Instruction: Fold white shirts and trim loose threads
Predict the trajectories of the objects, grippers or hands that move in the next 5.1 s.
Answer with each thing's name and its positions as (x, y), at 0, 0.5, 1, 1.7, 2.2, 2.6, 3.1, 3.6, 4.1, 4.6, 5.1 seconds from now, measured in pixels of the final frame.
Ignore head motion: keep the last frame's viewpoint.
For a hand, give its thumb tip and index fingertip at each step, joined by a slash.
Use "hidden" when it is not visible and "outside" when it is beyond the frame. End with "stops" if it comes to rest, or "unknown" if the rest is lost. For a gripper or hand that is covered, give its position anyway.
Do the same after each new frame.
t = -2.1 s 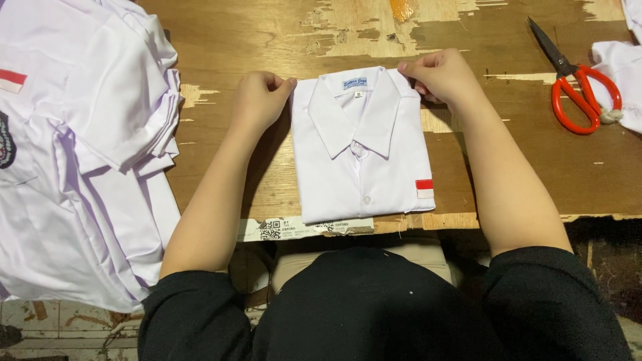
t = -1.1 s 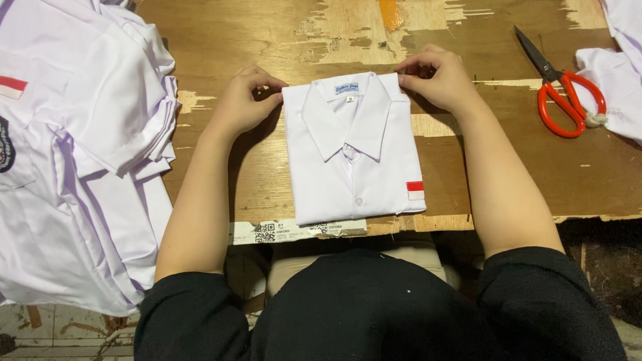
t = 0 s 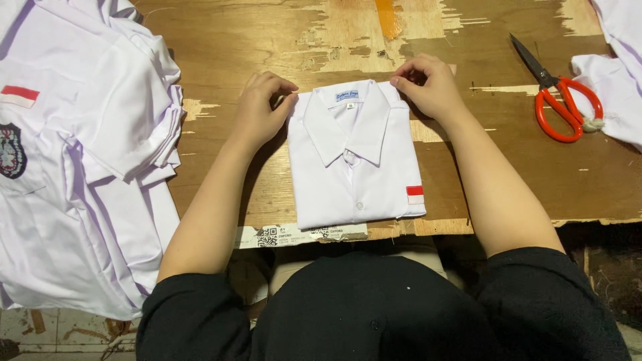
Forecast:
left hand: (294, 95)/(295, 93) (287, 96)/(288, 97) (347, 127)/(339, 92) (337, 116)/(316, 85) (325, 107)/(288, 83) (321, 97)/(287, 65) (341, 120)/(318, 87) (299, 95)/(272, 72) (301, 132)/(286, 139) (291, 131)/(291, 118) (291, 128)/(291, 122)
right hand: (393, 81)/(394, 79) (391, 83)/(394, 82) (348, 118)/(350, 86) (352, 109)/(364, 76) (353, 102)/(383, 75) (360, 93)/(398, 60) (350, 107)/(360, 76) (392, 81)/(414, 63) (393, 125)/(407, 135) (399, 111)/(403, 101) (400, 108)/(402, 105)

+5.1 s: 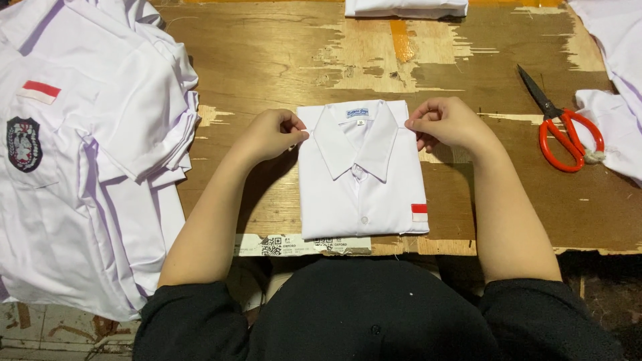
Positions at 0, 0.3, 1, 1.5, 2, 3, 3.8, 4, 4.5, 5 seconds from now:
folded white shirt with flag patch: (360, 170) (358, 170) (359, 171) (353, 135) (361, 111) outside outside stops
left hand: (303, 139)/(303, 134) (296, 131)/(297, 130) (310, 157)/(296, 168) (299, 125)/(291, 110) (312, 116)/(312, 90) outside outside outside outside outside
right hand: (410, 127)/(412, 124) (414, 127)/(411, 127) (402, 157)/(414, 164) (400, 121)/(404, 111) (408, 119)/(405, 93) outside outside outside outside outside

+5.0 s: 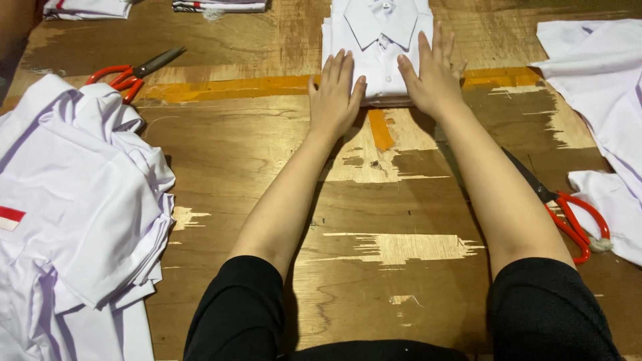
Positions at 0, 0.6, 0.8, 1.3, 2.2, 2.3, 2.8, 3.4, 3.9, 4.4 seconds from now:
white shirt with crest pocket and flag patch: (32, 246) (32, 246) (32, 246) (32, 246) (32, 246) (32, 246) (32, 246) (62, 232) (81, 230) (315, 260)
left hand: (363, 77)/(351, 51) (361, 85)/(348, 63) (359, 90)/(344, 69) (363, 263)/(353, 219) outside/(327, 345) (276, 358)/(268, 324) outside outside (128, 358)/(24, 346) outside
right hand: (399, 55)/(421, 32) (404, 77)/(417, 51) (405, 79)/(419, 54) (361, 251)/(372, 202) outside/(324, 328) outside/(273, 321) (31, 293)/(34, 235) (92, 148)/(103, 142) (110, 134)/(113, 137) (509, 198)/(515, 200)

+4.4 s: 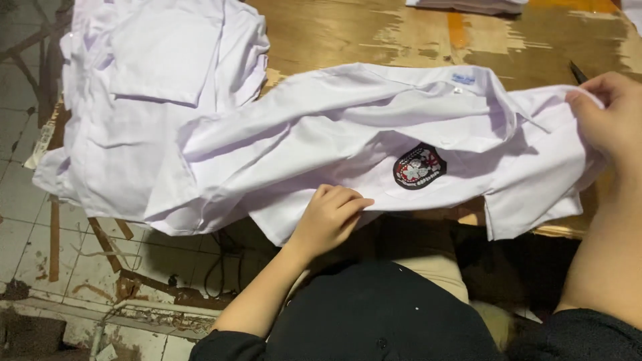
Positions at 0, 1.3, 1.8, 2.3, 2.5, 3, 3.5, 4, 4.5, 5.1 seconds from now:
white shirt with crest pocket and flag patch: (371, 145) (343, 170) (416, 149) (416, 155) (414, 150) (402, 133) (402, 133) (401, 130) (405, 131) (413, 137)
left hand: (359, 208)/(370, 203) (284, 232)/(283, 247) (307, 208)/(303, 204) (298, 187)/(265, 165) (298, 169)/(287, 170) (287, 134)/(275, 125) outside (468, 326)/(487, 327) (506, 352)/outside (273, 193)/(259, 198)
right hand: (572, 93)/(577, 95) (452, 126)/(471, 109) (582, 99)/(600, 92) (552, 116)/(572, 117) (553, 118)/(570, 120) (549, 117)/(562, 121) (547, 114)/(558, 118) (546, 111)/(558, 113) (547, 109)/(562, 112) (550, 231)/(551, 265)

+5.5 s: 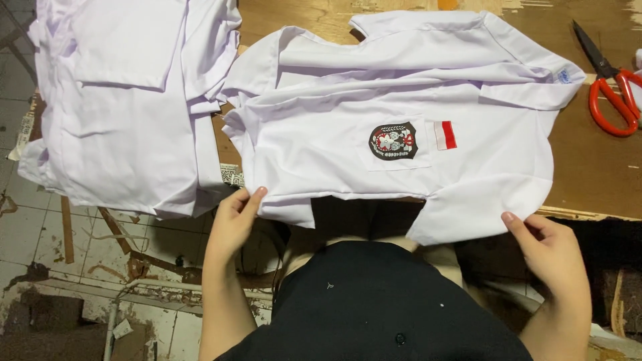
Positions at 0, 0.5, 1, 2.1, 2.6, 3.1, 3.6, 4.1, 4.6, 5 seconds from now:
white shirt with crest pocket and flag patch: (389, 114) (387, 135) (385, 138) (394, 115) (394, 116) (392, 93) (391, 125) (388, 130) (388, 86) (388, 76)
left hand: (263, 190)/(257, 210) (215, 180)/(213, 214) (215, 208)/(220, 201) (248, 74)/(244, 66) (278, 32)/(291, 28) outside (212, 48)/(223, 46) (260, 36)/(239, 46) outside outside
right hand: (507, 217)/(522, 246) (569, 212)/(572, 233) (541, 245)/(547, 234) (587, 34)/(600, 44) (549, 36)/(558, 41) outside (564, 21)/(553, 29) outside/(494, 8) unknown

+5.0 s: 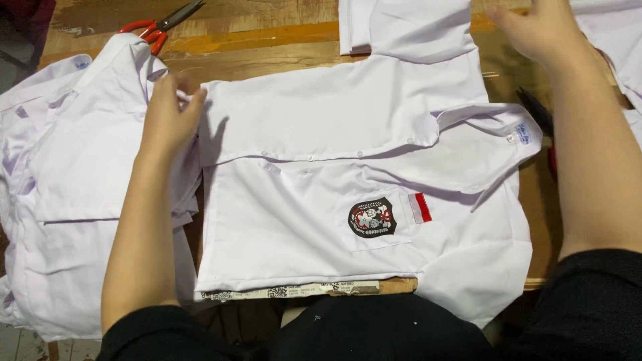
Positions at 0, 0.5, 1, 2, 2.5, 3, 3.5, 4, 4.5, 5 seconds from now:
white shirt with crest pocket and flag patch: (359, 160) (363, 167) (358, 175) (368, 192) (376, 173) (388, 190) (376, 177) (377, 192) (374, 202) (372, 206)
left hand: (203, 95)/(191, 89) (224, 258)/(210, 254) (203, 290)/(198, 278) (257, 232)/(243, 200) (209, 191)/(205, 189) (332, 248)/(319, 214) (366, 278)/(358, 242) (287, 308)/(288, 285) (275, 298)/(282, 297) (254, 313)/(264, 298)
right hand: (514, 31)/(517, 15) (528, 261)/(529, 292) (501, 291)/(502, 290) (501, 201)/(501, 193) (509, 151)/(515, 151) (468, 214)/(466, 197) (505, 202)/(510, 203) (517, 287)/(533, 262) (439, 291)/(434, 296) (411, 297)/(410, 287)

